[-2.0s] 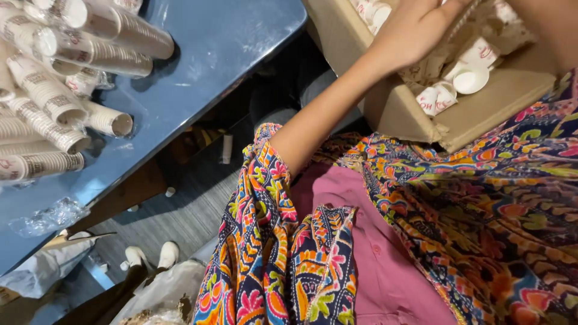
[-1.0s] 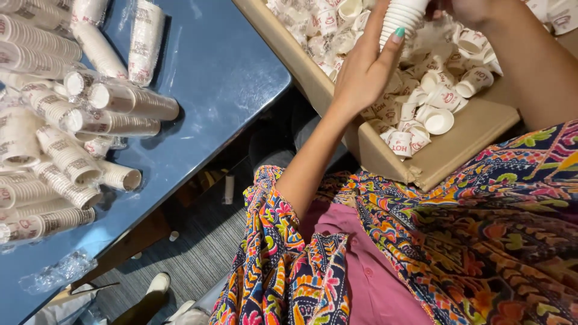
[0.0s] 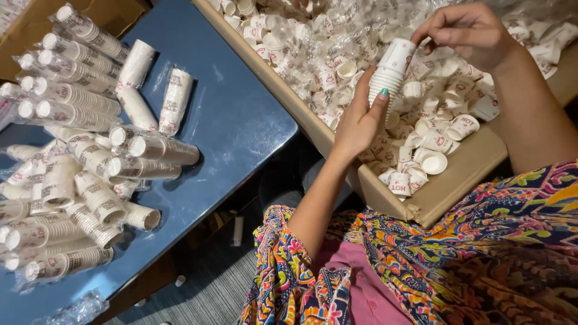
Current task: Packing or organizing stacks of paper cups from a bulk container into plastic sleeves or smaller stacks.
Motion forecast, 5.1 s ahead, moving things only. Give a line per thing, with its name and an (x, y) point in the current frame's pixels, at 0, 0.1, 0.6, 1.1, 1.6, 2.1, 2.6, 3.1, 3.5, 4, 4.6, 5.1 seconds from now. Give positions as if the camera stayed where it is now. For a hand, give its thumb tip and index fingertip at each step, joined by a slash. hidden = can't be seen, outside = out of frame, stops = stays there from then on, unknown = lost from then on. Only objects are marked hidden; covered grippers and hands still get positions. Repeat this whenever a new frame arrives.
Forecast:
stack of white paper cups: (389, 74) (388, 79) (386, 77) (388, 77) (388, 76) (391, 76) (393, 79) (388, 81) (392, 82) (395, 78) (394, 75) (368, 75)
white paper cup with red print: hidden hidden hidden hidden hidden hidden hidden (415, 30) (409, 59) hidden hidden hidden
white paper cup with red print: hidden hidden hidden hidden hidden hidden hidden (443, 57) (435, 70) (441, 28) (422, 13) (376, 40)
left hand: (383, 96)/(372, 67) (384, 94)/(370, 63) (382, 93)/(373, 63) (383, 95)/(373, 63) (385, 98)/(370, 62) (388, 98)/(379, 64) (390, 100)/(382, 64) (384, 102)/(375, 68) (387, 104)/(378, 70) (386, 106)/(378, 68) (386, 104)/(378, 66) (374, 99)/(355, 64)
right hand: (439, 39)/(437, 45) (440, 32)/(433, 41) (419, 105)/(417, 90) (418, 42)/(406, 42) (414, 38)/(384, 50) (417, 85)/(413, 88) (435, 75)/(428, 74) (426, 25)/(419, 20) (419, 54)/(404, 42) (466, 1)/outside outside/(436, 1) (432, 1)/(405, 13)

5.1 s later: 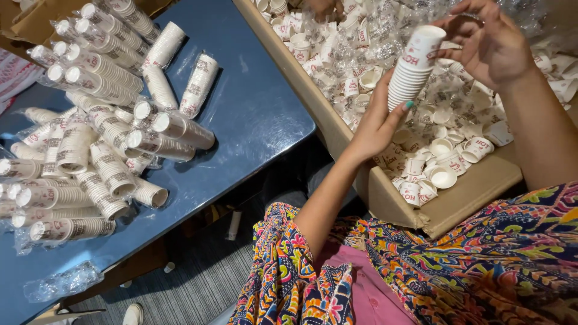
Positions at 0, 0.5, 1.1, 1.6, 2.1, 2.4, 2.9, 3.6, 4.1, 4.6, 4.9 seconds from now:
stack of white paper cups: (409, 79) (257, 99) (244, 104) (244, 104) (244, 104) (244, 104) (244, 104) (247, 113) (215, 144) (214, 152) (220, 137)
clear plastic sleeve: hidden hidden (354, 76) (307, 135) (267, 130) (238, 134) (226, 86) (255, 107) (230, 138) (232, 145) (237, 132)
left hand: (408, 105)/(396, 68) (278, 113)/(248, 100) (306, 128)/(279, 123) (268, 113)/(273, 107) (244, 102)/(254, 100) (215, 83)/(231, 87) (222, 89)/(230, 91) (251, 115)/(249, 118) (261, 111)/(258, 110) (266, 110)/(273, 109) (278, 110)/(280, 106)
right hand: (487, 17)/(457, 25) (453, 89)/(461, 74) (358, 66)/(374, 51) (321, 110)/(315, 100) (279, 75)/(278, 81) (247, 58)/(254, 67) (251, 69)/(257, 83) (267, 96)/(277, 101) (258, 90)/(257, 102) (247, 116)/(251, 129) (255, 104)/(259, 114)

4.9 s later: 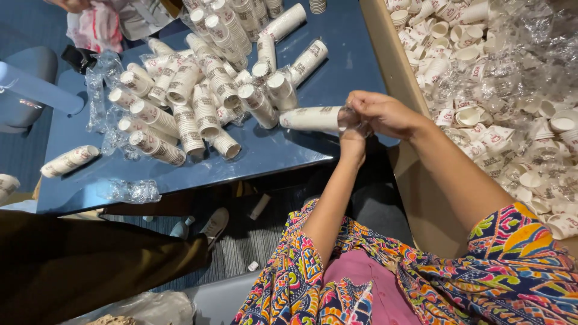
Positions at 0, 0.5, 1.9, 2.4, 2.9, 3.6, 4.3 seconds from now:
stack of white paper cups: (313, 119) (364, 81) (342, 99) (349, 100) (343, 101) (360, 85) (277, 124)
clear plastic sleeve: (316, 119) (362, 81) (345, 97) (352, 99) (347, 99) (362, 84) (279, 124)
left hand: (360, 114)/(362, 111) (378, 128)/(370, 128) (338, 93)/(339, 88) (345, 91)/(347, 89) (340, 90)/(341, 86) (342, 110)/(326, 82) (295, 122)/(261, 117)
right hand: (354, 101)/(352, 112) (378, 70)/(381, 76) (352, 113)/(348, 98) (355, 106)/(360, 97) (348, 104)/(350, 88) (381, 67)/(383, 68) (365, 83)/(362, 81)

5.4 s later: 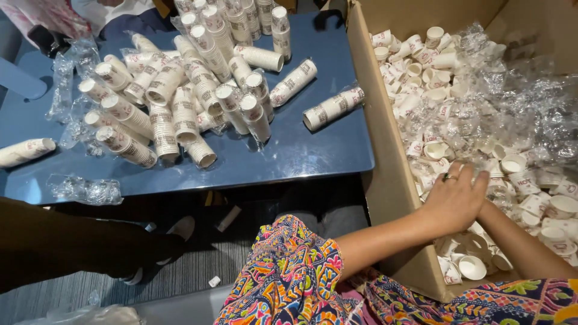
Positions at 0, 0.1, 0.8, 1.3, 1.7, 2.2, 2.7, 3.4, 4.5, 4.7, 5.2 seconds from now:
short stack of white paper cups: hidden hidden hidden (481, 171) (476, 164) (471, 162) (474, 170) (477, 164) (468, 173) (466, 165) (464, 164)
white paper cup with red print: hidden hidden hidden hidden hidden hidden (489, 165) (488, 151) hidden hidden hidden
white paper cup with red print: hidden hidden hidden hidden hidden hidden hidden (528, 175) (497, 153) (487, 158) hidden
left hand: (474, 200)/(481, 171) (469, 199)/(473, 171) (463, 195)/(464, 169) (491, 191)/(471, 149) (470, 174)/(476, 153) (471, 182)/(487, 170) (468, 182)/(481, 164) (468, 175)/(475, 149) (476, 183)/(469, 156) (466, 174)/(455, 148) (463, 171)/(457, 149)
right hand: (463, 174)/(462, 166) (460, 173)/(457, 165) (471, 169)/(488, 154) (494, 150)/(489, 156) (479, 160)/(465, 162) (430, 199)/(423, 183) (490, 169)/(497, 165) (502, 172)/(504, 170) (503, 157)/(505, 140) (521, 165)/(507, 159) (462, 177)/(472, 173)

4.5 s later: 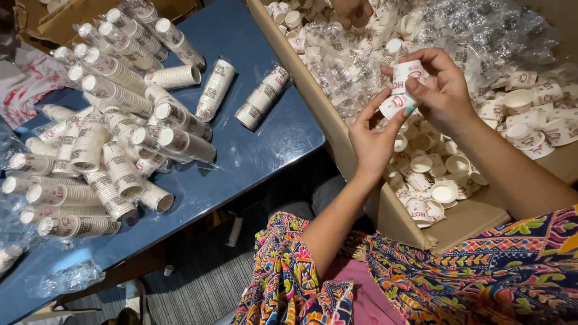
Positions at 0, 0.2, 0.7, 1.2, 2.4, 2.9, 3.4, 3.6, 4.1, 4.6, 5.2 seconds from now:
white paper cup with red print: (408, 77) (400, 87) hidden hidden hidden hidden hidden hidden hidden hidden hidden
left hand: (408, 112)/(391, 89) (395, 108)/(376, 87) (392, 106)/(379, 87) (396, 109)/(382, 88) (406, 112)/(396, 91) (409, 115)/(399, 94) (399, 109)/(387, 88) (409, 113)/(390, 88) (397, 109)/(383, 91) (403, 108)/(395, 90) (397, 108)/(383, 90)
right hand: (413, 79)/(410, 60) (431, 79)/(419, 79) (407, 105)/(415, 97) (431, 80)/(427, 82) (406, 113)/(408, 102) (405, 119)/(400, 107) (422, 94)/(401, 77) (404, 108)/(382, 68) (418, 129)/(415, 108) (412, 103)/(393, 86) (398, 96)/(393, 93)

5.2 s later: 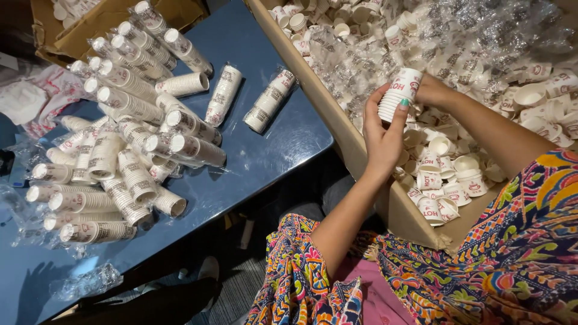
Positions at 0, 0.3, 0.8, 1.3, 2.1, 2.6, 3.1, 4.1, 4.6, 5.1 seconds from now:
short stack of white paper cups: (399, 95) (401, 96) (389, 94) (396, 96) (403, 101) (408, 97) (411, 98) (406, 105) (421, 107) (427, 104)
white paper cup with red print: hidden (434, 53) (396, 79) hidden hidden hidden hidden hidden hidden hidden
white paper cup with red print: hidden hidden hidden hidden hidden hidden (434, 42) (433, 74) hidden hidden
left hand: (403, 103)/(388, 86) (405, 104)/(390, 87) (391, 103)/(377, 86) (399, 104)/(385, 87) (405, 105)/(388, 84) (412, 109)/(400, 86) (414, 109)/(403, 87) (412, 115)/(399, 83) (431, 123)/(410, 88) (434, 121)/(412, 85)
right hand: (404, 91)/(400, 88) (429, 66)/(430, 44) (418, 81)/(416, 72) (399, 102)/(401, 89) (431, 66)/(428, 66) (407, 111)/(402, 100) (447, 62)/(453, 52) (443, 92)/(411, 64) (434, 63)/(397, 74) (403, 73)/(407, 72)

